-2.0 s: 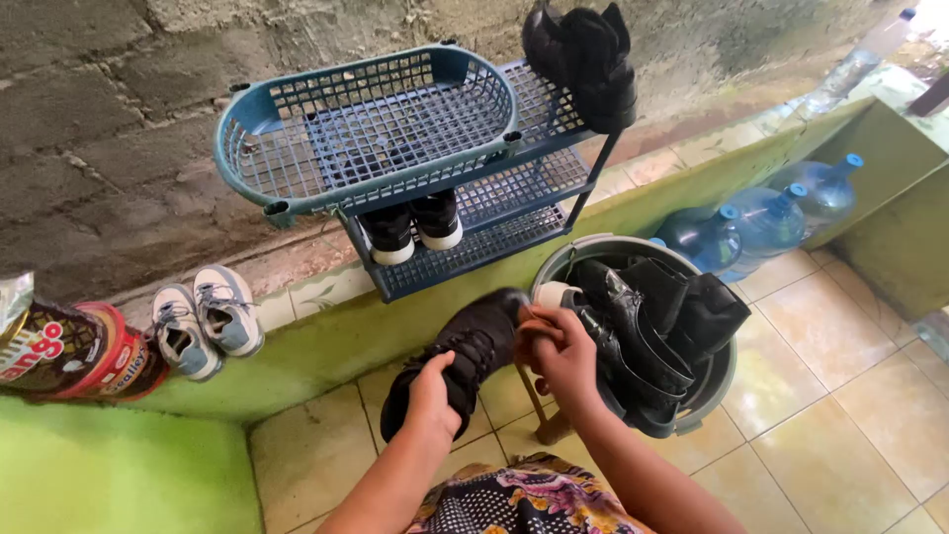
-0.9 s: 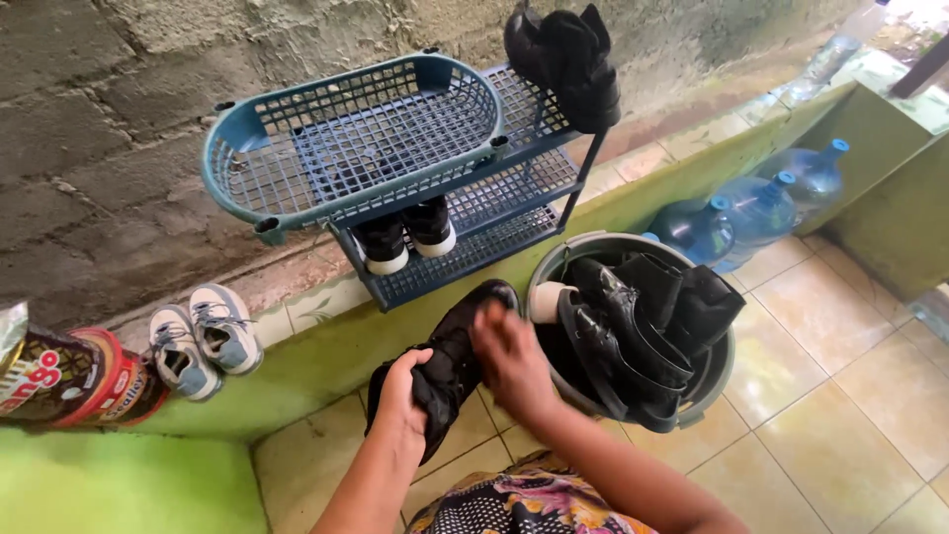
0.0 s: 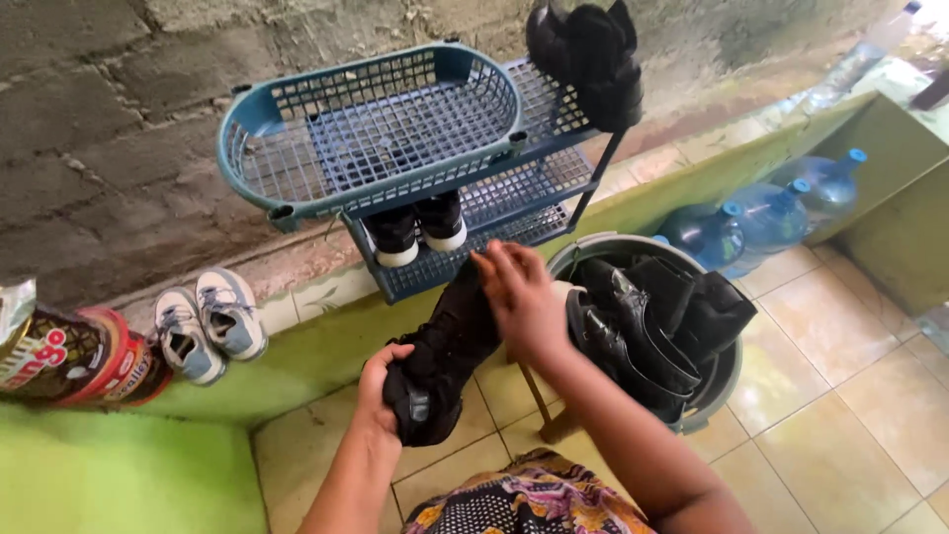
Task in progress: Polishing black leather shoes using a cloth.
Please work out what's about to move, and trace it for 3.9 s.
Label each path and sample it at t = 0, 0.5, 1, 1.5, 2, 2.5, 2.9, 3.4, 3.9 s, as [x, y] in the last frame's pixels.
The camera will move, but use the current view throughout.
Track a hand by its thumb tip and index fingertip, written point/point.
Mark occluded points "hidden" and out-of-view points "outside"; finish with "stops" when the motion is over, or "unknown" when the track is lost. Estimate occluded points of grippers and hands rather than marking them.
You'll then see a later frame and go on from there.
black lace-up boot: [442, 353] [438, 333] [449, 337] [430, 331] [420, 354] [422, 342] [418, 357] [429, 355] [421, 367]
brown polishing cloth: [489, 270] [493, 255] [513, 267] [511, 293] [505, 335] [517, 302] [530, 316] [547, 311] [519, 319]
left hand: [410, 346]/[429, 347] [403, 335]/[430, 331] [412, 345]/[441, 330] [411, 357]/[417, 367] [432, 370]/[433, 376] [450, 366]/[456, 352] [468, 387]/[451, 353] [460, 386]/[449, 360] [472, 398]/[471, 370]
right hand: [497, 293]/[498, 245] [496, 280]/[500, 231] [514, 276]/[519, 231] [519, 294]/[526, 248] [517, 361]/[529, 308] [539, 311]/[533, 268] [546, 341]/[533, 286] [561, 328]/[544, 292] [526, 336]/[511, 299]

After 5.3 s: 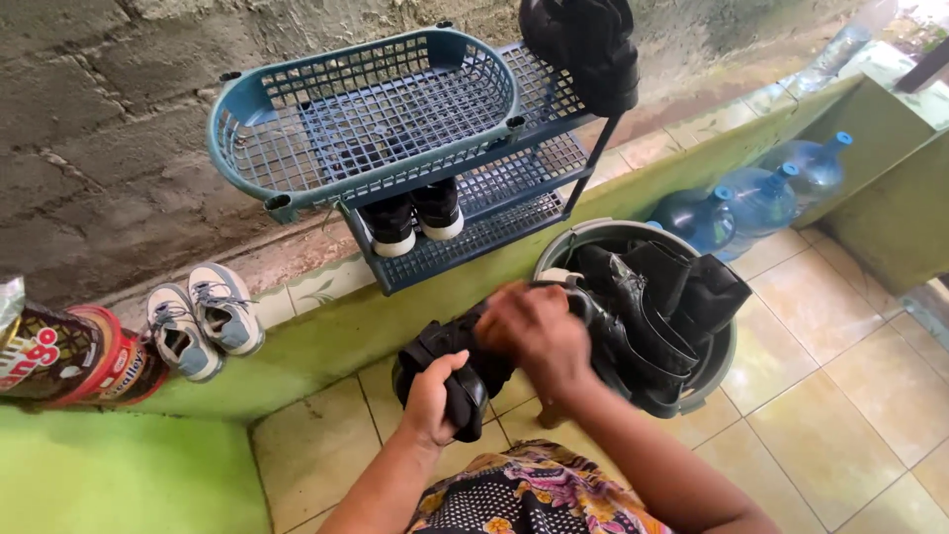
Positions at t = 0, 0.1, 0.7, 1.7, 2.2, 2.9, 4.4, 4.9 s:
black lace-up boot: [449, 366] [460, 353] [444, 319] [461, 320] [435, 334] [419, 327] [402, 361] [439, 361]
brown polishing cloth: [497, 322] [553, 289] [532, 357] [522, 380] [479, 324] [505, 343] [445, 381] [477, 379]
left hand: [459, 352]/[470, 356] [454, 371]/[461, 379] [459, 362]/[455, 384] [430, 322]/[454, 316] [439, 339]/[454, 318] [429, 343]/[428, 319] [412, 376]/[422, 356] [459, 378]/[465, 368]
right hand: [517, 334]/[499, 299] [549, 318]/[539, 277] [545, 326]/[527, 327] [528, 338]/[516, 349] [479, 342]/[469, 307] [509, 340]/[502, 310] [457, 397]/[437, 373] [493, 398]/[474, 358]

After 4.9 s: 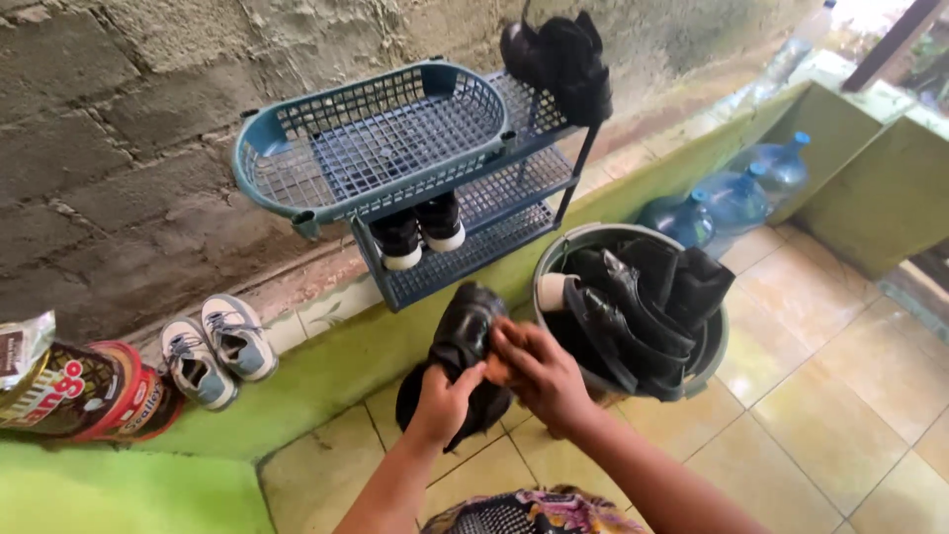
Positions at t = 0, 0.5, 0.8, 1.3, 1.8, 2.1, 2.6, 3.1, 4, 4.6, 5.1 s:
black lace-up boot: [460, 353] [457, 340] [451, 366] [471, 365] [567, 213] [597, 154] [541, 79] [524, 52] [509, 65] [515, 73] [515, 73]
brown polishing cloth: [500, 360] [504, 345] [484, 318] [493, 337] [622, 270] [679, 174] [608, 80] [573, 60] [551, 73] [623, 78] [614, 91]
teal oval plastic basket: [371, 142] [371, 142] [371, 142] [371, 142] [371, 142] [371, 142] [360, 160] [354, 160] stops
left hand: [481, 366]/[485, 357] [487, 358]/[487, 339] [494, 373]/[480, 354] [482, 379]/[476, 378] [561, 237]/[578, 219] [493, 111]/[497, 91] [478, 175]/[468, 150] [464, 167]/[462, 161] stops
right hand: [516, 378]/[496, 339] [516, 360]/[498, 324] [506, 327]/[482, 288] [501, 390]/[496, 326] [603, 261]/[622, 227] [646, 172]/[666, 157] [584, 83]/[598, 73] [550, 70]/[567, 50] [529, 84]/[546, 71] [610, 65]/[632, 64] [583, 98]/[609, 62]

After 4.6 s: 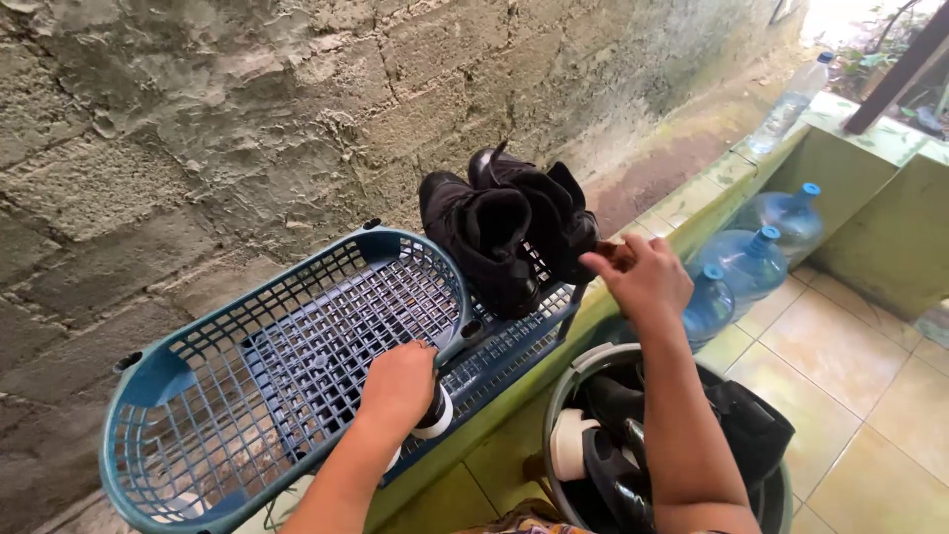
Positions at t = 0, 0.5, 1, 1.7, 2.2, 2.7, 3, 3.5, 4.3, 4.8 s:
brown polishing cloth: [614, 258] [604, 263] [609, 266] [619, 284] [619, 322] [653, 390] [657, 436] [748, 499] [708, 513] outside
black pointed leather shoe: hidden hidden hidden hidden hidden hidden hidden hidden [670, 461] [633, 458]
left hand: [429, 367]/[431, 361] [435, 373]/[431, 364] [419, 376]/[430, 368] [432, 392]/[423, 360] [448, 395]/[418, 360] [432, 422]/[407, 387] [412, 469]/[403, 441] outside/[455, 530] [648, 515]/[644, 478] [615, 436]/[649, 428]
right hand: [595, 247]/[622, 239] [567, 276]/[593, 225] [578, 278]/[597, 226] [598, 283]/[629, 240] [607, 319]/[625, 279] [641, 379]/[660, 344] [644, 418]/[665, 387] [753, 468]/[755, 454] [710, 523]/[706, 516] [754, 487]/[739, 465]

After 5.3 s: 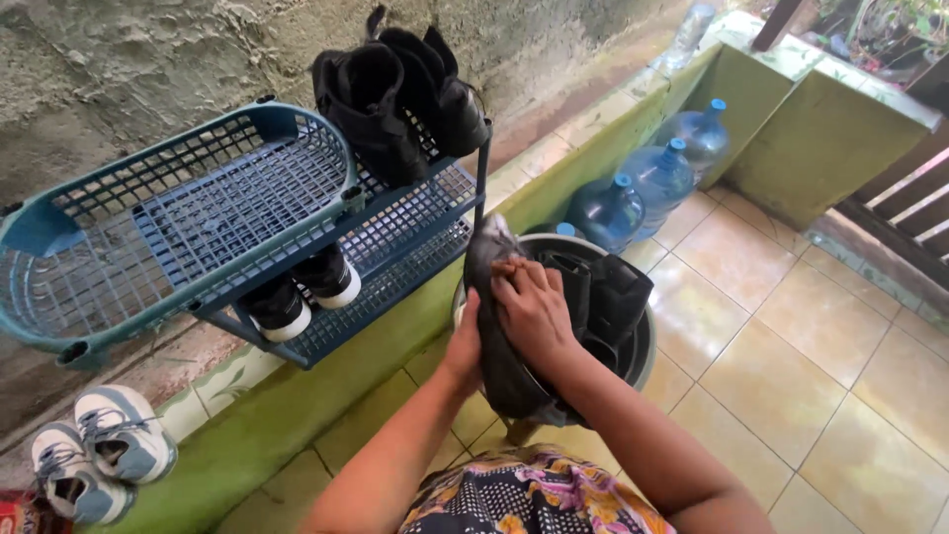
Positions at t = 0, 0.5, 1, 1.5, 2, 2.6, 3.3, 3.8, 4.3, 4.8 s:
brown polishing cloth: [506, 271] [497, 277] [483, 293] [463, 348] [478, 319] [481, 327] [530, 319] [477, 329] [480, 347] [526, 311]
black pointed leather shoe: [497, 319] [475, 313] [460, 320] [452, 329] [458, 334] [466, 328] [470, 345] [483, 396] [484, 397] [489, 377]
left hand: [469, 297]/[511, 290] [452, 300]/[492, 291] [439, 304]/[478, 295] [419, 312]/[468, 309] [431, 317]/[468, 313] [446, 310]/[488, 311] [440, 316]/[483, 319] [470, 348]/[484, 334] [474, 353]/[474, 319] [478, 354]/[492, 345]
right hand: [497, 311]/[489, 289] [490, 320]/[485, 289] [485, 348]/[474, 314] [484, 384]/[452, 371] [482, 369]/[471, 362] [490, 365]/[477, 345] [557, 320]/[547, 274] [481, 303]/[469, 309] [460, 317]/[461, 299] [537, 263]/[522, 257]

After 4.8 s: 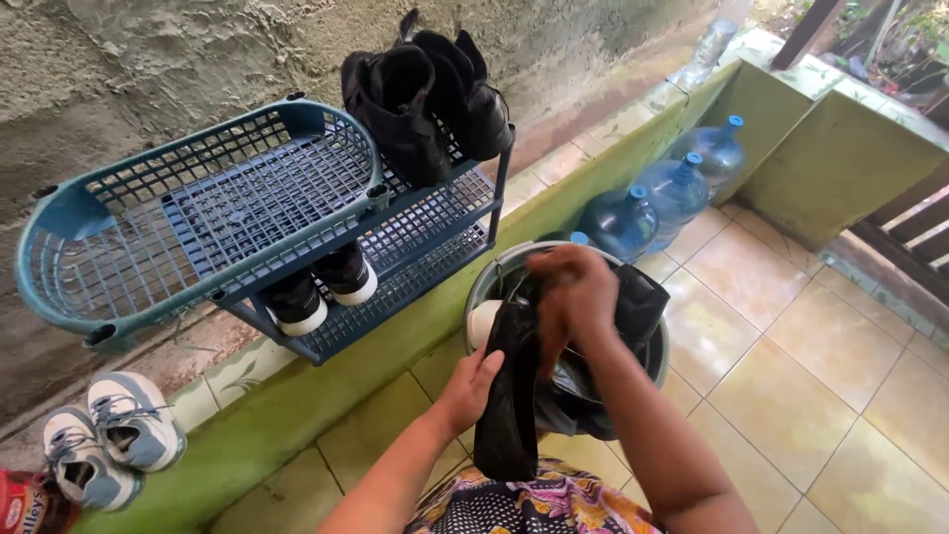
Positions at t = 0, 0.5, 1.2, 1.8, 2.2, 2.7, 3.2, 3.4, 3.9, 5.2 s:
brown polishing cloth: [552, 314] [503, 334] [543, 293] [537, 371] [548, 347] [502, 348] [539, 296] [502, 370] [494, 370] [521, 306]
black pointed leather shoe: [510, 378] [531, 393] [503, 354] [507, 353] [527, 312] [519, 294] [517, 339] [544, 306] [544, 308] [504, 348]
left hand: [501, 355]/[514, 347] [508, 362]/[509, 333] [487, 352]/[491, 314] [491, 367]/[508, 334] [500, 353]/[492, 307] [487, 347]/[493, 311] [510, 397]/[499, 322] [510, 401]/[503, 337] [504, 372]/[504, 337] [498, 406]/[493, 336]
right hand: [564, 267]/[549, 260] [521, 319]/[512, 282] [524, 292]/[533, 263] [546, 302]/[527, 308] [529, 341]/[538, 314] [511, 354]/[492, 330] [529, 301]/[515, 295] [513, 349]/[501, 326] [501, 373]/[476, 348] [521, 302]/[511, 298]

